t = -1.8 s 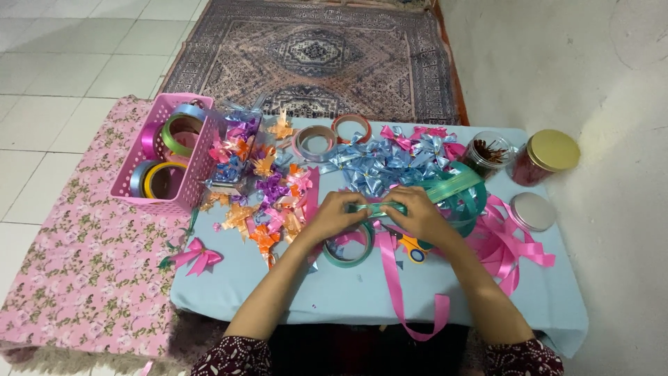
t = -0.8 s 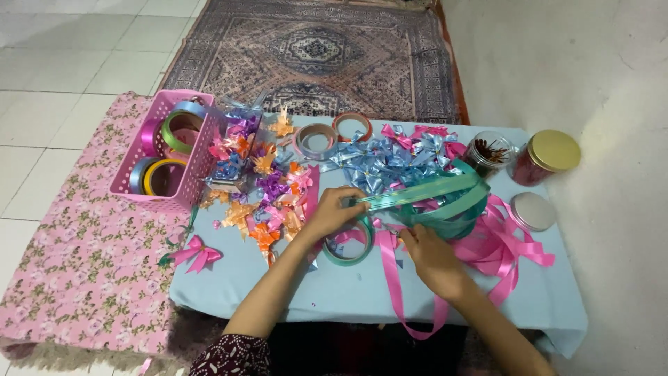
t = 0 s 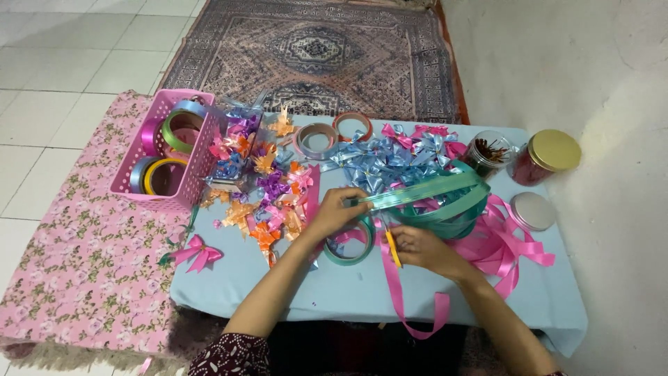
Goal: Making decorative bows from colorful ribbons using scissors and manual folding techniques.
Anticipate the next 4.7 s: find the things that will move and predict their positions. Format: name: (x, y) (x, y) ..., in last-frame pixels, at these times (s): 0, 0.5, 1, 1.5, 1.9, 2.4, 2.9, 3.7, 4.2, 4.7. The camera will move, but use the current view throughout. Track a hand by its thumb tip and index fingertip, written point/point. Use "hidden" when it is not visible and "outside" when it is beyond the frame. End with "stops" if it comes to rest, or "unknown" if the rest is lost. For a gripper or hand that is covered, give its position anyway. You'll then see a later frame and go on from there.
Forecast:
yellow-handled scissors: (390, 240) (386, 234) (386, 232) (386, 233) (387, 232) (402, 232) stops
green ribbon strip: (422, 190) (422, 192) (425, 192) (424, 191) (430, 189) (454, 199) (454, 199) (454, 199) hidden hidden
green ribbon strip: hidden hidden hidden hidden hidden (362, 222) (372, 251) (364, 235) (347, 237) (363, 251)
left hand: (368, 208)/(370, 204) (369, 210)/(373, 206) (369, 210)/(373, 208) (369, 211)/(373, 207) (371, 211)/(373, 207) (358, 209)/(365, 213) (369, 214)/(372, 227) (368, 194)/(378, 192) (359, 187)/(369, 194) (353, 183)/(366, 185)
right hand: (393, 259)/(387, 235) (386, 253)/(379, 229) (387, 250)/(381, 229) (385, 250)/(379, 229) (385, 246)/(380, 227) (406, 238)/(399, 219) (404, 214)/(385, 226) (395, 204)/(397, 201) (399, 188)/(401, 189) (389, 242)/(385, 229)

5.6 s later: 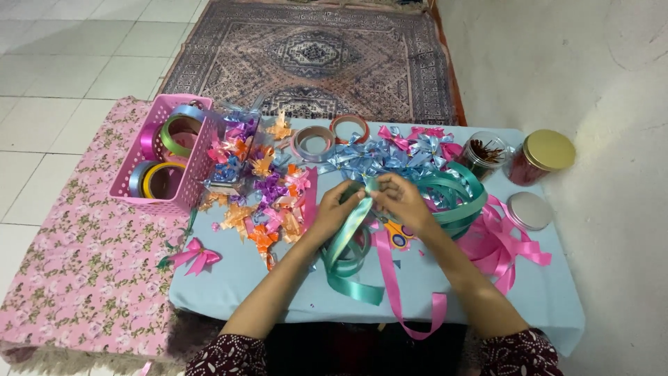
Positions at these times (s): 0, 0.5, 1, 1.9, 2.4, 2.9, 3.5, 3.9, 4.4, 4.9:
green ribbon strip: (342, 238) (342, 240) (342, 251) (335, 261) (339, 258) (341, 261) (341, 258) (394, 192) (421, 179) (444, 173)
left hand: (365, 195)/(367, 192) (372, 188)/(377, 199) (379, 208)/(368, 226) (374, 200)/(375, 218) (375, 199)/(375, 216) (374, 199)/(376, 214) (376, 202)/(380, 215) (375, 209)/(374, 225) (363, 210)/(372, 213) (359, 206)/(361, 210)
right hand: (373, 196)/(376, 182) (374, 197)/(370, 191) (369, 200)/(363, 194) (373, 197)/(366, 188) (374, 194)/(369, 186) (374, 196)/(368, 190) (379, 193)/(373, 190) (439, 159)/(436, 157) (486, 148)/(487, 145) (540, 145)/(541, 140)

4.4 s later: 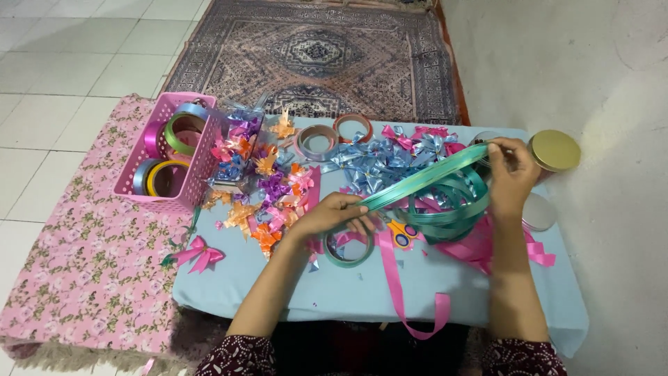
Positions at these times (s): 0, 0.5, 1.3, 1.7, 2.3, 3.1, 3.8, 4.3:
green ribbon strip: (423, 179) (446, 172) (457, 186) (450, 190) (450, 189) (455, 186) (414, 182) (415, 179)
left hand: (364, 210)/(373, 212) (360, 205)/(362, 209) (367, 213)/(368, 210) (367, 215)/(370, 211) (367, 216)/(372, 211) (364, 209)/(367, 205) (363, 205)/(366, 200) (362, 201)/(366, 198)
right hand: (488, 147)/(489, 144) (543, 144)/(544, 139) (389, 200)/(388, 192) (376, 205)/(372, 203) (379, 206)/(374, 205) (387, 198)/(381, 189) (398, 238)/(399, 228) (390, 253)/(385, 240)

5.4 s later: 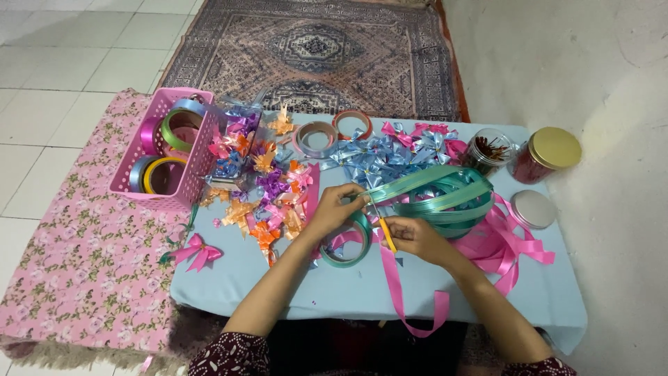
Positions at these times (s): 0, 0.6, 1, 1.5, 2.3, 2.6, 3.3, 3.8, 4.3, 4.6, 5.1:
yellow-handled scissors: (384, 229) (385, 226) (397, 230) (400, 236) stops
green ribbon strip: hidden hidden (366, 220) (376, 265) (366, 240) (381, 234) (371, 220) (356, 250) (372, 237) stops
left hand: (366, 202)/(370, 199) (368, 203)/(370, 202) (359, 204)/(367, 203) (366, 216)/(374, 223) (365, 200)/(372, 198) (372, 212)/(373, 204) (364, 193)/(358, 184) (349, 174)/(355, 169) (365, 197)/(374, 199) (362, 195)/(374, 195) (376, 207)/(384, 205)
right hand: (385, 244)/(377, 228) (384, 239)/(380, 225) (404, 240)/(399, 214) (386, 225)/(384, 220) (388, 213)/(388, 197) (404, 204)/(380, 182) (396, 204)/(394, 197) (389, 246)/(383, 225) (379, 203)/(378, 195) (379, 199)/(378, 193) (378, 195)/(381, 190)

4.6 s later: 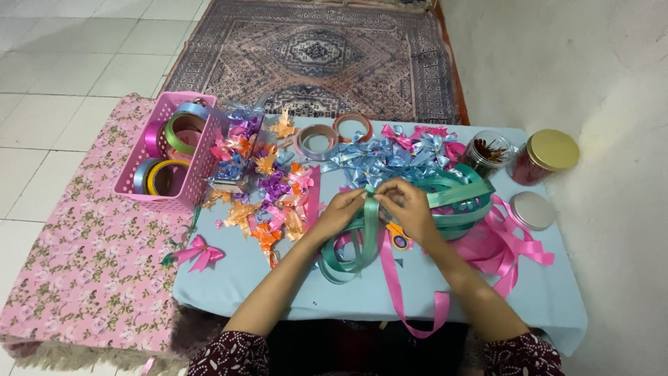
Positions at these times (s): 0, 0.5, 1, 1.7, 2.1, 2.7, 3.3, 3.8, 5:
green ribbon strip: (369, 236) (369, 240) (361, 246) (351, 255) (349, 253) (396, 197) (410, 188) (421, 184) (435, 178)
left hand: (361, 198)/(373, 197) (375, 209)/(382, 207) (376, 206)/(388, 206) (372, 203)/(383, 208) (379, 209)/(384, 214) (381, 224)/(380, 202) (371, 224)/(373, 205) (362, 231)/(367, 218) (359, 207)/(361, 208)
right hand: (377, 201)/(377, 195) (377, 197)/(380, 192) (377, 198)/(370, 188) (379, 198)/(369, 187) (383, 198)/(375, 193) (440, 160)/(434, 159) (462, 154)/(458, 151) (482, 149)/(480, 144) (519, 153)/(518, 146)

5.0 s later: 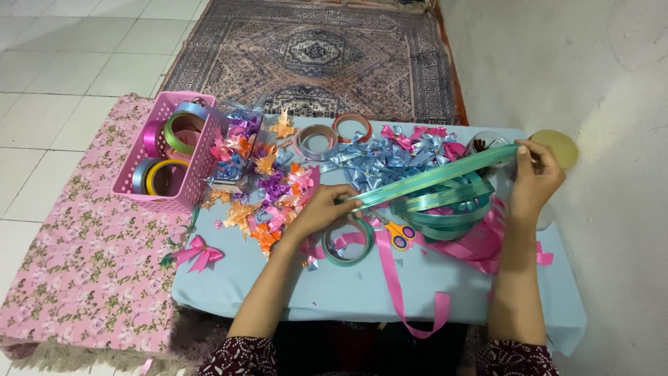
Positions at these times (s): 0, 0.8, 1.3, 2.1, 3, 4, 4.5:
yellow-handled scissors: (399, 232) (399, 232) (399, 232) (399, 232) (392, 234) (385, 233) (380, 229)
green ribbon strip: (435, 175) (444, 175) (444, 175) (444, 175) (417, 171) stops
right hand: (519, 150)/(519, 144) (538, 150)/(537, 144) (540, 150)/(542, 145) (541, 150)/(540, 142) (395, 237)/(392, 222) (389, 247)/(382, 222) (383, 243)/(375, 216)

